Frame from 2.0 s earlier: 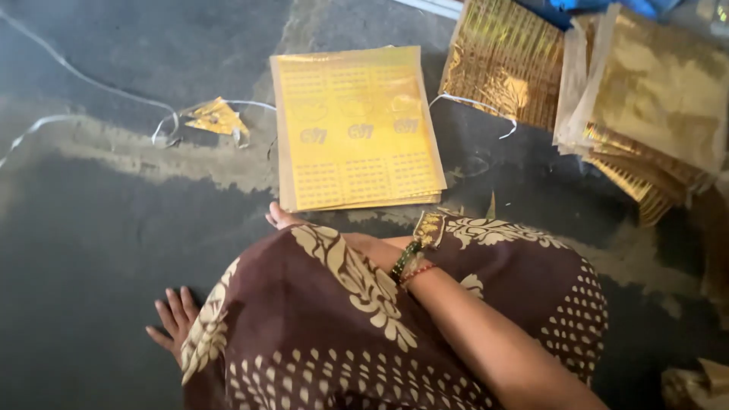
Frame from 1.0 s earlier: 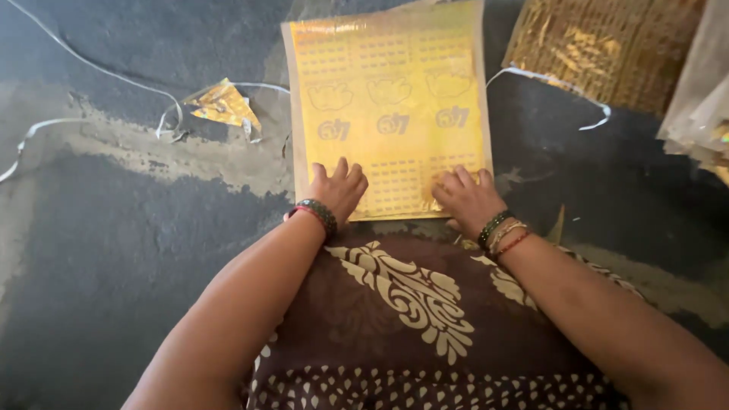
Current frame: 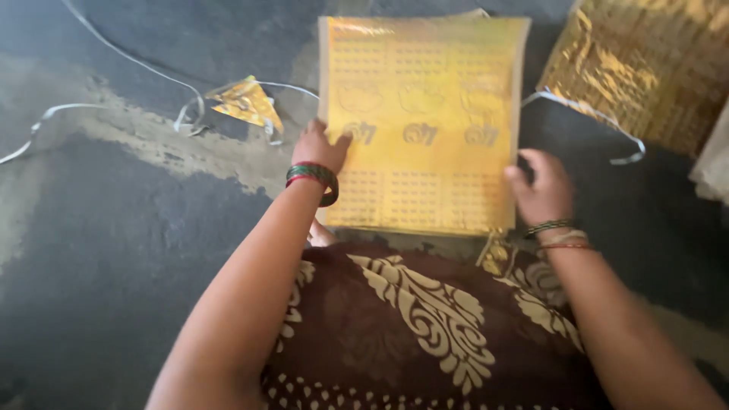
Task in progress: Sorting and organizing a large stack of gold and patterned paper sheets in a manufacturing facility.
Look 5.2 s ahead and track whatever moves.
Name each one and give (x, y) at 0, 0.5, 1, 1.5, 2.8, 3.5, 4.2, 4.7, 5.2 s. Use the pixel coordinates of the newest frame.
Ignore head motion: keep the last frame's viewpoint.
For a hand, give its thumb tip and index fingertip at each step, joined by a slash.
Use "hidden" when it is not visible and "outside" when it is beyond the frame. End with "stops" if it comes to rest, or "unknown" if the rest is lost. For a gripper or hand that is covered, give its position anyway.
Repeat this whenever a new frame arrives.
stack of yellow-gold printed sheets: (419, 125) (421, 142) (419, 145) (446, 143) (467, 101) (487, 84) (509, 105) (470, 110) (425, 189)
left hand: (354, 143)/(331, 128) (350, 142)/(320, 140) (350, 137)/(337, 138) (362, 150)/(349, 133) (344, 117)/(347, 95) (350, 142)/(345, 135) (358, 165)/(359, 131) (333, 134)/(328, 115) (352, 190)/(338, 180)
right hand: (504, 173)/(517, 155) (498, 169)/(511, 161) (504, 161)/(504, 163) (497, 160)/(499, 162) (536, 141)/(563, 114) (501, 156)/(511, 139) (511, 170)/(519, 153) (581, 168)/(590, 172) (479, 196)/(484, 200)

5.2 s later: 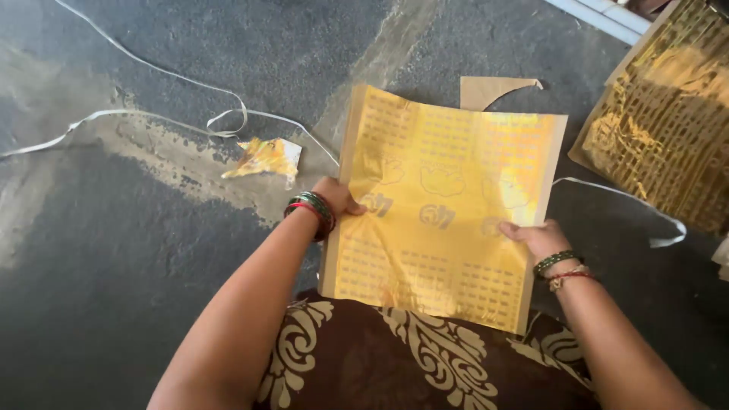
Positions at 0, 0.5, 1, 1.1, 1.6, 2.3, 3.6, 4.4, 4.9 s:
stack of yellow-gold printed sheets: (440, 207) (434, 193) (439, 191) (439, 191) (432, 161) (427, 119) stops
long white plastic string: (290, 122) (300, 121) (260, 144) (259, 162) (286, 137) (270, 95) (280, 102) stops
left hand: (362, 210)/(346, 197) (315, 173)/(327, 158) (315, 158)/(320, 153) (304, 154)/(310, 150) (260, 128)/(258, 117) (255, 120)/(249, 96) (335, 221)/(314, 183) (333, 222)/(302, 177) (340, 230)/(299, 174)
right hand: (503, 225)/(507, 226) (533, 224)/(522, 206) (544, 203)/(551, 201) (548, 200)/(554, 199) (567, 149)/(566, 159) (565, 120)/(577, 109) (530, 203)/(549, 181) (529, 198)/(546, 176) (524, 204)/(546, 177)

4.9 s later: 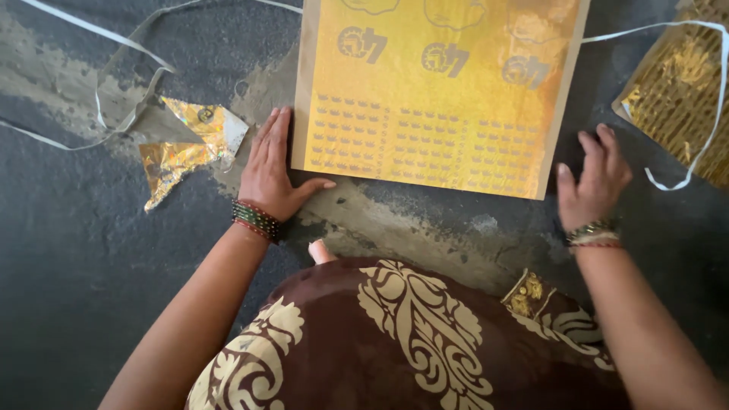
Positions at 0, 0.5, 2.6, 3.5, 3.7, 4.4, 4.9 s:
left hand: (332, 187)/(282, 109) (336, 187)/(315, 116) outside outside outside outside outside
right hand: (557, 166)/(587, 133) (487, 200)/(516, 140) outside outside outside outside outside

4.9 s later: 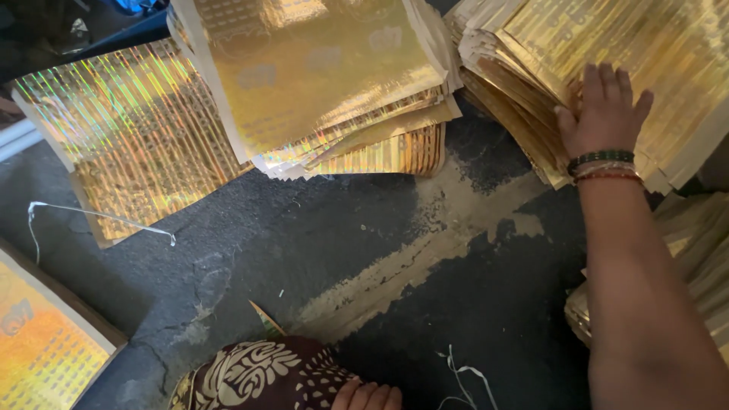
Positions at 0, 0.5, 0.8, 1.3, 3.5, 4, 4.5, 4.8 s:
stack of striped holographic gold sheets: (627, 74) (609, 74) (616, 60) (585, 65) outside outside outside outside
left hand: (400, 397)/(393, 388) (396, 395)/(390, 389) (394, 393)/(389, 389) (390, 390)/(385, 389) outside outside outside outside
right hand: (558, 112)/(593, 67) (557, 100)/(570, 56) (587, 87)/(603, 50) (564, 98)/(579, 61) unknown

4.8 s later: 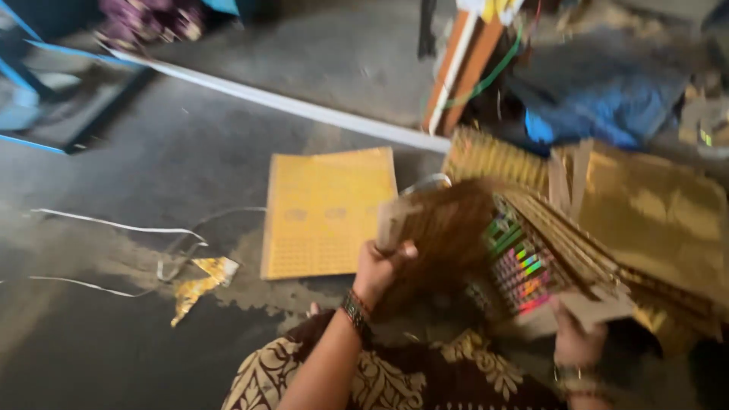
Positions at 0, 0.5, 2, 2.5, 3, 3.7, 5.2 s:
stack of striped holographic gold sheets: (501, 256) (542, 276) (527, 259) (485, 290) (452, 294) (547, 253) (504, 281)
left hand: (414, 254)/(413, 248) (412, 281)/(412, 242) (496, 235)/(495, 212) (405, 262)/(405, 221) unknown
right hand: (559, 303)/(564, 299) (623, 341)/(640, 329) (558, 294)/(556, 298) (553, 307)/(559, 286) (520, 316)/(504, 291) (568, 299)/(580, 292) unknown

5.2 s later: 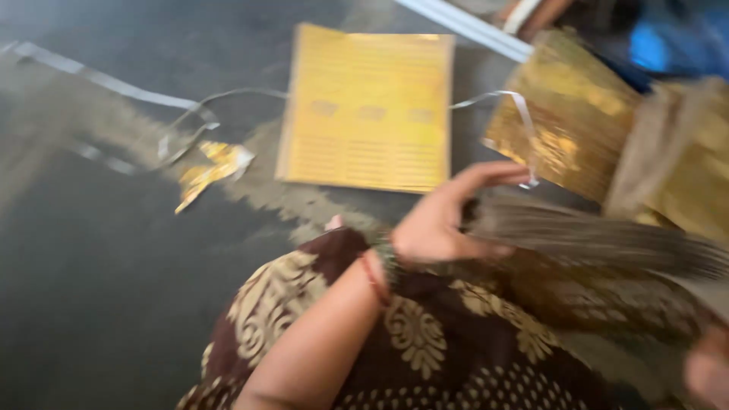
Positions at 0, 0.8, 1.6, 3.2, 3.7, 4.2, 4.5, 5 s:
stack of striped holographic gold sheets: (592, 268) (578, 233) (643, 274) outside outside outside outside outside
left hand: (510, 258)/(531, 171) (452, 204)/(451, 185) (496, 244)/(508, 196) outside (405, 362)/(416, 310) (477, 329)/(476, 317) (468, 351)/(477, 343) outside

